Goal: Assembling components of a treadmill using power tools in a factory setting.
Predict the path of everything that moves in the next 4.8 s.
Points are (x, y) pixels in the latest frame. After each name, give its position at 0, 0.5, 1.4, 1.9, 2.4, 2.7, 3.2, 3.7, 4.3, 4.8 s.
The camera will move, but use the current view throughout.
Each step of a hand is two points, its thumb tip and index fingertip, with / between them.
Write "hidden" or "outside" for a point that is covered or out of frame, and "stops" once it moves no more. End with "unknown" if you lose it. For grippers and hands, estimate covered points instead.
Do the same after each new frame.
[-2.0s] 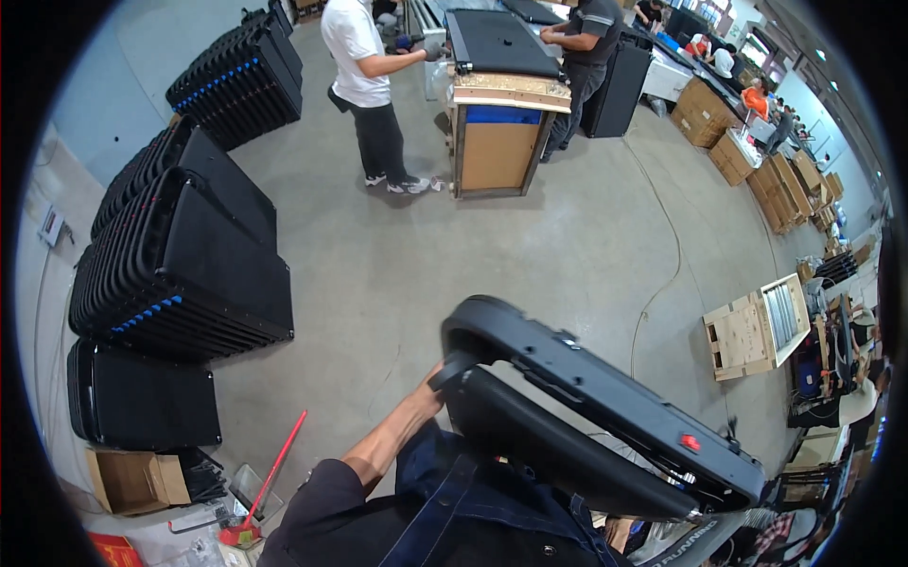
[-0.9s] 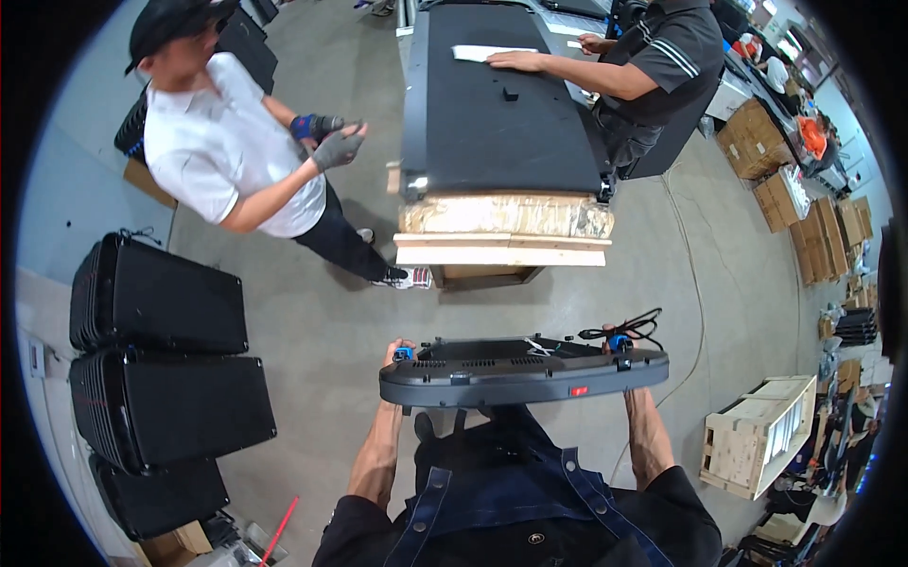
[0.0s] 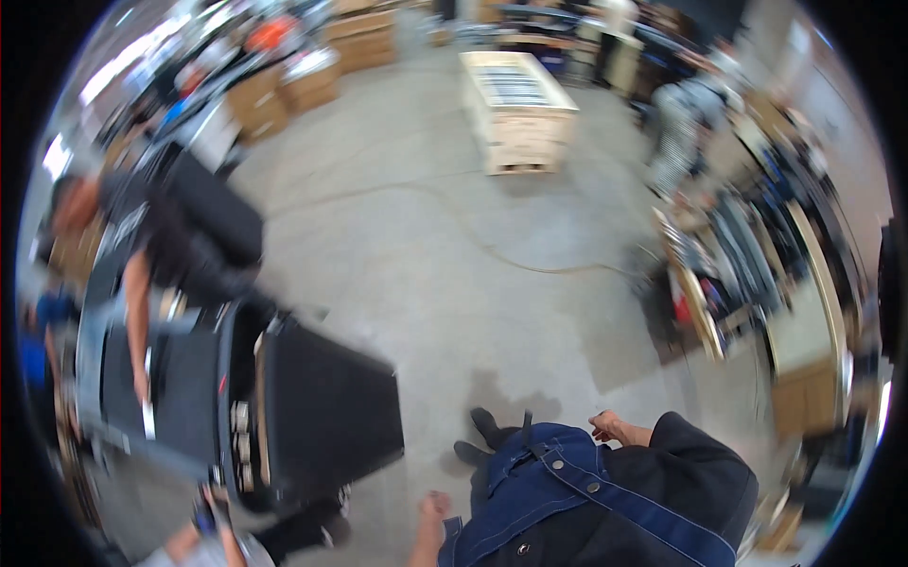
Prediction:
black metal support bar: hidden hidden hidden hidden (769, 280) (766, 280) (804, 332) (818, 281) (788, 257) (786, 266)
treadmill running deck with belt: hidden hidden hidden hidden (828, 200) (828, 200) (828, 200) (806, 233) (789, 230) (802, 230)
left hand: (432, 485)/(440, 493) (511, 442)/(512, 446) (697, 387)/(696, 392) (717, 397)/(714, 400) (753, 410)/(743, 413) (748, 405)/(742, 412) (754, 394)/(748, 396) (804, 275)/(796, 268) (784, 279)/(776, 289) (811, 234)/(801, 237)
right hand: (590, 415)/(591, 423) (647, 477)/(644, 481) (744, 427)/(741, 428) (773, 317)/(773, 314) (775, 295)/(769, 300) (770, 297)/(765, 298) (818, 352)/(817, 358) (829, 313)/(824, 306) (791, 261)/(786, 254) (788, 264)/(783, 268)

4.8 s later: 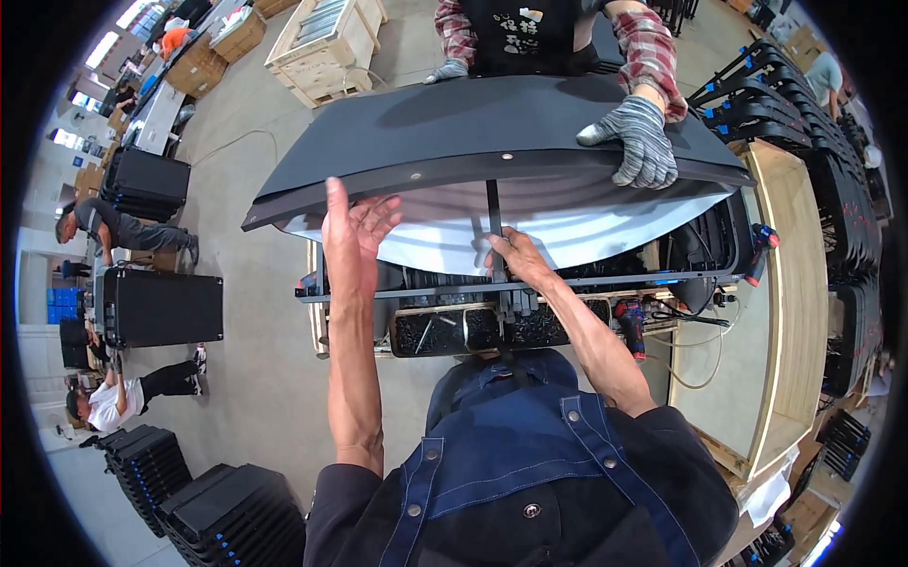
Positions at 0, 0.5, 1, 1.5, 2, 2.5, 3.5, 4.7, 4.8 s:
treadmill running deck with belt: (497, 149) (498, 150) (488, 177) (488, 191) (490, 191) (514, 197) (497, 187) stops
black pneumatic screwdriver: hidden hidden hidden hidden hidden hidden (749, 311) (711, 365) (706, 361)
left hand: (331, 183)/(370, 184) (371, 214)/(387, 217) (378, 270)/(392, 270) (376, 279)/(390, 280) (373, 306)/(399, 305) (357, 294)/(374, 281) (473, 424)/(473, 429) (498, 334)/(496, 328) (497, 335)/(496, 329)
right hand: (492, 235)/(486, 240) (497, 238)/(492, 245) (699, 234)/(688, 235) (697, 246)/(691, 255) (694, 259)/(683, 271) (690, 256)/(683, 265) (712, 319)/(704, 317) (728, 343)/(715, 340) (721, 337)/(709, 334)

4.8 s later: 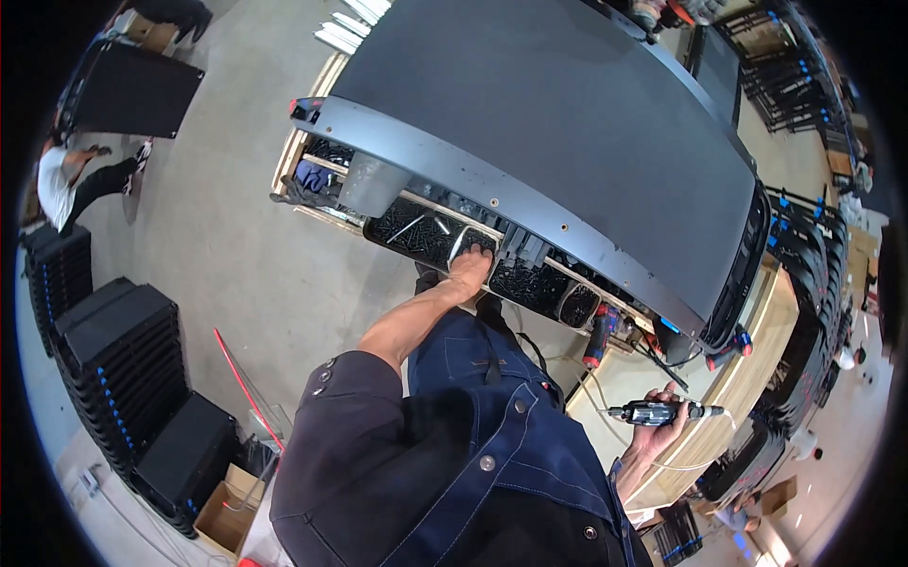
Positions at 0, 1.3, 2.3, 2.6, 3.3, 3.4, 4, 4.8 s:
black pneumatic screwdriver: (657, 412) (674, 331) (672, 304) (679, 288) (640, 226) (633, 223) (633, 251) (633, 251)
small silver socket wrench: (407, 228) (407, 228) (407, 228) (407, 228) (407, 228) (407, 228) (409, 227) (426, 292)
left hand: (479, 265)/(480, 258) (559, 319)/(564, 309) (578, 279)/(579, 277) (582, 266)/(583, 266) (481, 191)/(484, 198) (478, 185)/(477, 191) (438, 232)/(433, 228) (432, 274)/(440, 248)
right hand: (688, 407)/(680, 397) (707, 318)/(708, 287) (703, 297)/(713, 270) (705, 276)/(720, 249) (581, 231)/(598, 190) (571, 234)/(582, 193) (550, 269)/(559, 260) (475, 265)/(479, 258)

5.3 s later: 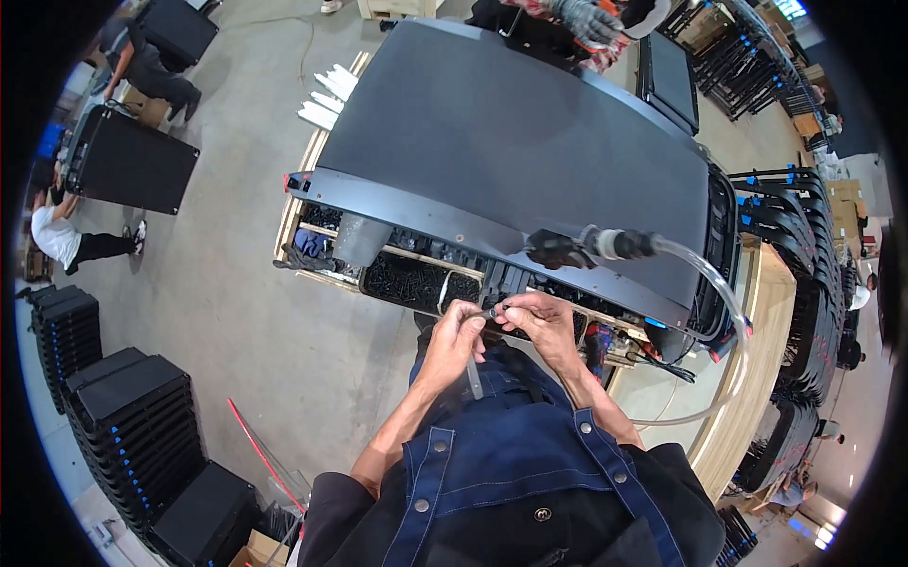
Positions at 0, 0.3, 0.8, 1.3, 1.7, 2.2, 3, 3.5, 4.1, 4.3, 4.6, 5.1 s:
black pneumatic screwdriver: (575, 248) (575, 248) (575, 248) (574, 248) (570, 242) (572, 231) (558, 236) (579, 238) (642, 317) (668, 384) (711, 433) (681, 362)
small silver socket wrench: (472, 366) (532, 369) (537, 340) (486, 338) (500, 300) (507, 295) (511, 294) (444, 288) (416, 283) stops
left hand: (481, 317)/(480, 318) (520, 328)/(516, 321) (532, 333)/(521, 323) (502, 282)/(502, 287) (519, 248)/(527, 255) (524, 253)/(520, 246) (521, 253)/(523, 251) (445, 286)/(442, 281) (501, 255)/(516, 254) (487, 241)/(502, 242) (468, 260)/(477, 255) (473, 373)/(470, 376)
right hand: (509, 311)/(505, 304) (539, 331)/(545, 320) (543, 330)/(547, 323) (550, 257)/(571, 209) (522, 264)/(546, 209) (544, 246)/(562, 211) (539, 259)/(554, 189) (542, 233)/(572, 202) (597, 316)/(629, 296) (676, 377)/(671, 374) (708, 415)/(709, 424) (669, 361)/(679, 360)

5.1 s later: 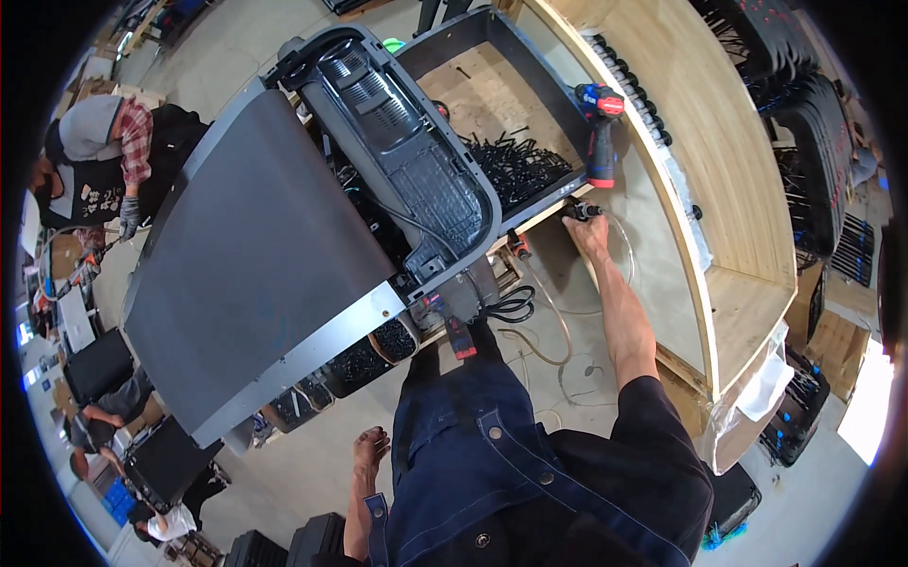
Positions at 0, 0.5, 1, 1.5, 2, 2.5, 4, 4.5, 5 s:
orange pneumatic screwdriver: (519, 247) (519, 247) (554, 244) (574, 296) (553, 365) (525, 416) (406, 344) (347, 307) (380, 308)
left hand: (376, 427)/(380, 426) (391, 393)/(396, 397) (377, 355)/(361, 352) (385, 358)/(371, 344) (371, 359)/(371, 350) (343, 373)/(357, 368) (396, 292)/(419, 296) (396, 361)/(410, 345) (364, 359)/(375, 358)
right hand: (569, 223)/(584, 205) (542, 319)/(547, 298) (529, 249)/(537, 234) (566, 291)/(575, 277) (575, 358)/(579, 337) (570, 397)/(560, 371) (363, 348)/(358, 306) (328, 348)/(312, 319) (345, 338)/(327, 294)

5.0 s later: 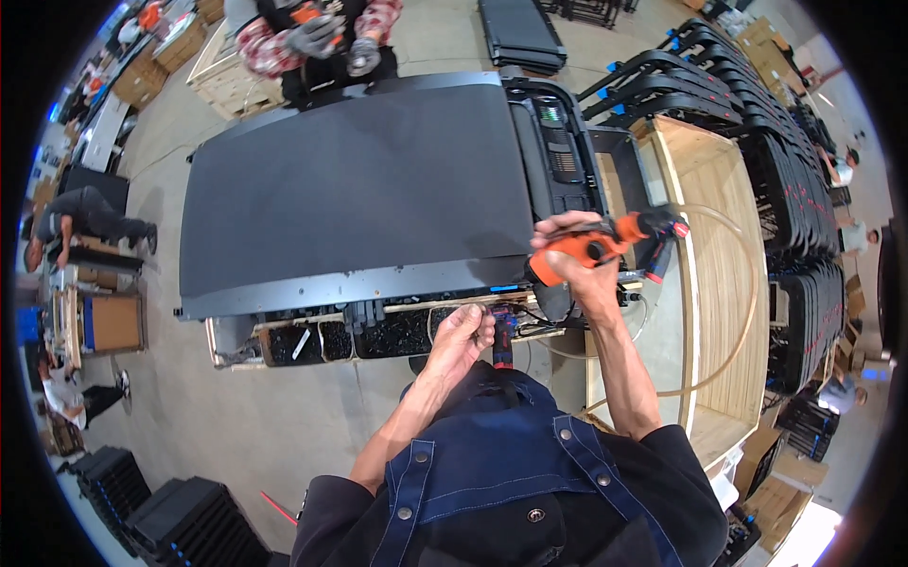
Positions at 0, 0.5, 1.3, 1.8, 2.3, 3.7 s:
orange pneumatic screwdriver: (589, 247) (574, 285) (370, 275) (367, 270) (380, 288) (219, 290)
left hand: (473, 308)/(480, 313) (448, 312)/(457, 318) (385, 298)/(401, 303) (372, 333)/(387, 334) (339, 328)/(351, 328) (283, 329)/(298, 327)
right hand: (549, 255)/(557, 222) (565, 280)/(573, 245) (347, 292)/(340, 260) (347, 290)/(342, 253) (370, 292)/(377, 249) (222, 311)/(206, 290)

